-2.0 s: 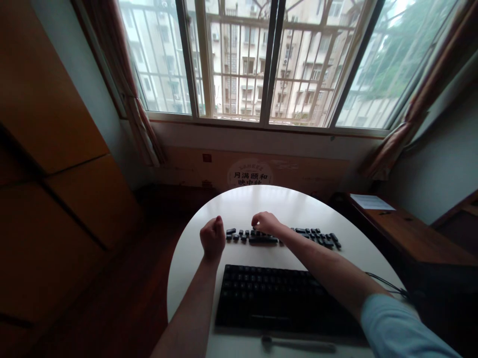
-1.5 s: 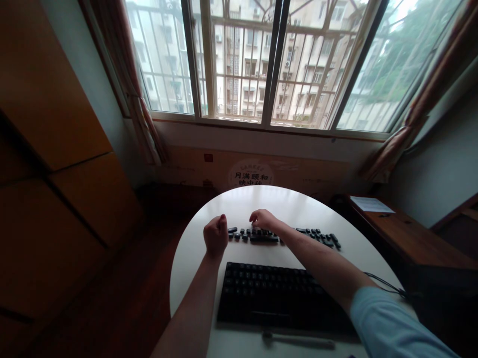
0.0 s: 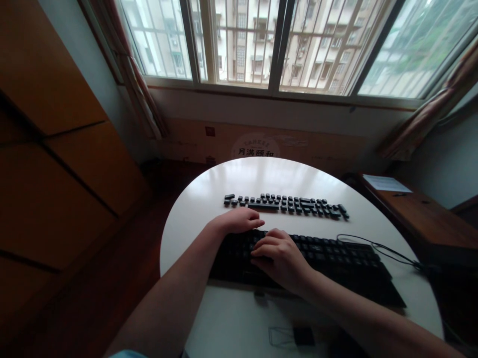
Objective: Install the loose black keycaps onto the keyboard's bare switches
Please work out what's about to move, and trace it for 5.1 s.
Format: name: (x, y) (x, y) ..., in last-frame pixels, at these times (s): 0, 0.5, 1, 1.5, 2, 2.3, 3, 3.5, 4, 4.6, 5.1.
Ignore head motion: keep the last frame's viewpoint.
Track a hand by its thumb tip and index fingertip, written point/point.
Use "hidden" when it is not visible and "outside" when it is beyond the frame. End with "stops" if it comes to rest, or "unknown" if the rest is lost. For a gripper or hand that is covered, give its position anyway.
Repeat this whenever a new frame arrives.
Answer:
small black keycap: (263, 196) (263, 196) (263, 196) (263, 196) (263, 196) (263, 196) (261, 193) (258, 190) (279, 218) (280, 230) (281, 229)
left hand: (264, 224)/(255, 231) (264, 222)/(255, 230) (264, 223)/(255, 229) (261, 227)/(253, 231) (260, 227)/(253, 229) (259, 226)/(251, 228) (258, 227)/(251, 229) (257, 227)/(251, 229) (264, 226)/(257, 227) (279, 230)/(275, 233) (277, 227)/(271, 233)
right hand: (252, 261)/(251, 259) (253, 261)/(251, 262) (254, 264)/(250, 263) (255, 268)/(251, 263) (251, 259)/(255, 263) (266, 200)/(262, 200) (260, 195)/(261, 194) (255, 188)/(257, 188) (281, 221)/(278, 217) (280, 234)/(280, 232) (279, 232)/(282, 230)

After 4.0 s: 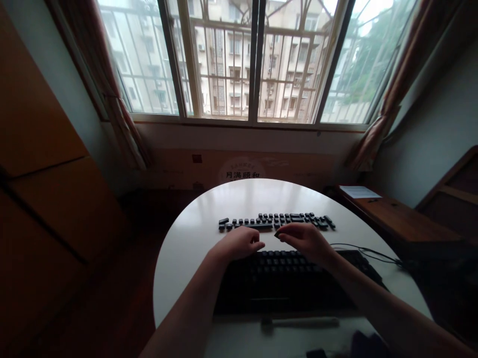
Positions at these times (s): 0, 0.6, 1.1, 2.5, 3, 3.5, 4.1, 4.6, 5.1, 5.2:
small black keycap: (277, 235) (280, 247) (280, 246) (266, 275) hidden hidden hidden hidden hidden hidden
left hand: (264, 246)/(258, 248) (279, 247)/(275, 251) (276, 244)/(271, 252) (269, 239)/(256, 246) (264, 252)/(256, 249) (263, 277)/(271, 252) (266, 281)/(273, 248) stops
right hand: (280, 237)/(276, 235) (281, 250)/(280, 249) (280, 249)/(282, 246) (268, 282)/(268, 286) (272, 286)/(269, 285) (287, 250)/(284, 254) (284, 218)/(280, 215) (263, 212)/(260, 211) stops

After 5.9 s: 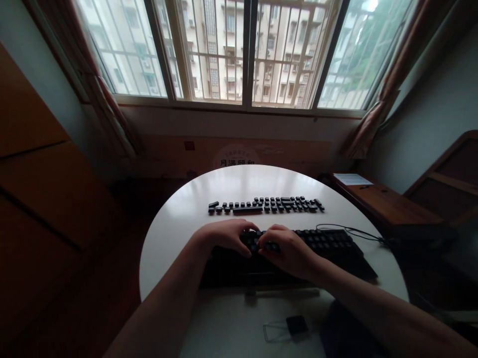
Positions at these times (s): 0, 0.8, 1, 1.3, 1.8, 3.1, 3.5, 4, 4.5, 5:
left hand: (249, 258)/(260, 232) (256, 256)/(261, 233) (256, 255)/(262, 234) (257, 255)/(264, 235) (258, 253)/(264, 232) (259, 255)/(265, 233) (259, 256)/(265, 234) stops
right hand: (264, 250)/(262, 248) (258, 261)/(247, 239) (257, 260)/(248, 234) (267, 253)/(256, 228) (269, 257)/(266, 256) (261, 261)/(259, 254) (262, 261)/(259, 255) (267, 248)/(264, 245) (269, 233)/(267, 236) (270, 230)/(267, 232)

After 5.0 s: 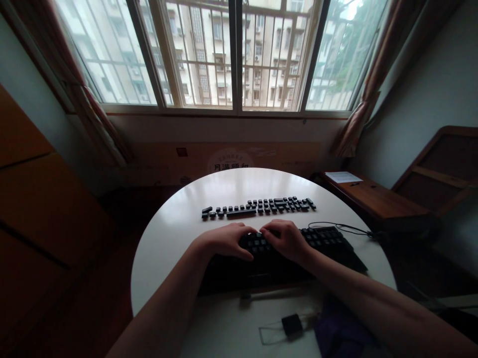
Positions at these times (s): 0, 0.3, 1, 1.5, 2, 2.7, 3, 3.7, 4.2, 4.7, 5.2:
small black keycap: (249, 202) (249, 202) (249, 202) (247, 193) (262, 250) (259, 257) (257, 257) hidden hidden hidden hidden
left hand: (251, 261)/(258, 234) (252, 261)/(258, 234) (251, 261)/(253, 237) (251, 260)/(253, 237) (248, 246)/(250, 239) (240, 244)/(246, 239) (250, 250)/(252, 235) (261, 257)/(265, 233) (259, 258)/(263, 234) (264, 250)/(264, 233) (262, 258)/(263, 232)
right hand: (263, 232)/(261, 234) (261, 222)/(259, 224) (251, 202)/(248, 199) (250, 194)/(248, 194) (267, 253)/(260, 252) (262, 261)/(262, 262) (261, 262)/(264, 265) (263, 260)/(259, 255) (268, 234)/(267, 238) (276, 218)/(273, 222) (277, 215)/(275, 219)

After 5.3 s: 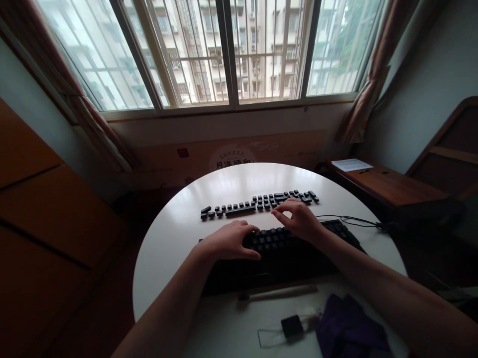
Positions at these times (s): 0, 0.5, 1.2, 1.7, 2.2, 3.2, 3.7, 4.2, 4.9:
small black keycap: (254, 198) (254, 198) (251, 195) (266, 214) (267, 254) (263, 257) (263, 257) (265, 257) hidden
left hand: (260, 259)/(261, 231) (259, 260)/(260, 232) (255, 259)/(258, 235) (254, 234)/(253, 236) (254, 230)/(250, 237) (259, 226)/(252, 235) stops
right hand: (275, 212)/(273, 217) (261, 197)/(257, 198) (253, 194)/(250, 195) (269, 216)/(266, 215) (271, 256)/(265, 255) (268, 258)/(263, 265) (268, 259)/(267, 264) (270, 257)/(267, 262) (268, 263)/(267, 263)

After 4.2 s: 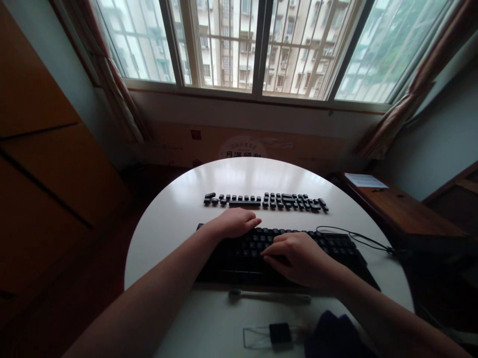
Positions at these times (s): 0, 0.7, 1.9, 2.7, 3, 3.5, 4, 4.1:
small black keycap: (267, 195) (267, 195) (267, 195) (267, 195) (267, 195) (264, 190) (260, 187) (261, 182)
left hand: (262, 222)/(252, 228) (262, 225)/(251, 231) (259, 228)/(249, 231) (258, 233)/(249, 231) stops
right hand: (269, 257)/(264, 260) (266, 262)/(264, 261) (278, 187)/(275, 186) (267, 190)/(265, 189) (266, 188)/(263, 188) (266, 190)/(261, 190) (262, 187)/(257, 188) (263, 184)/(258, 184)

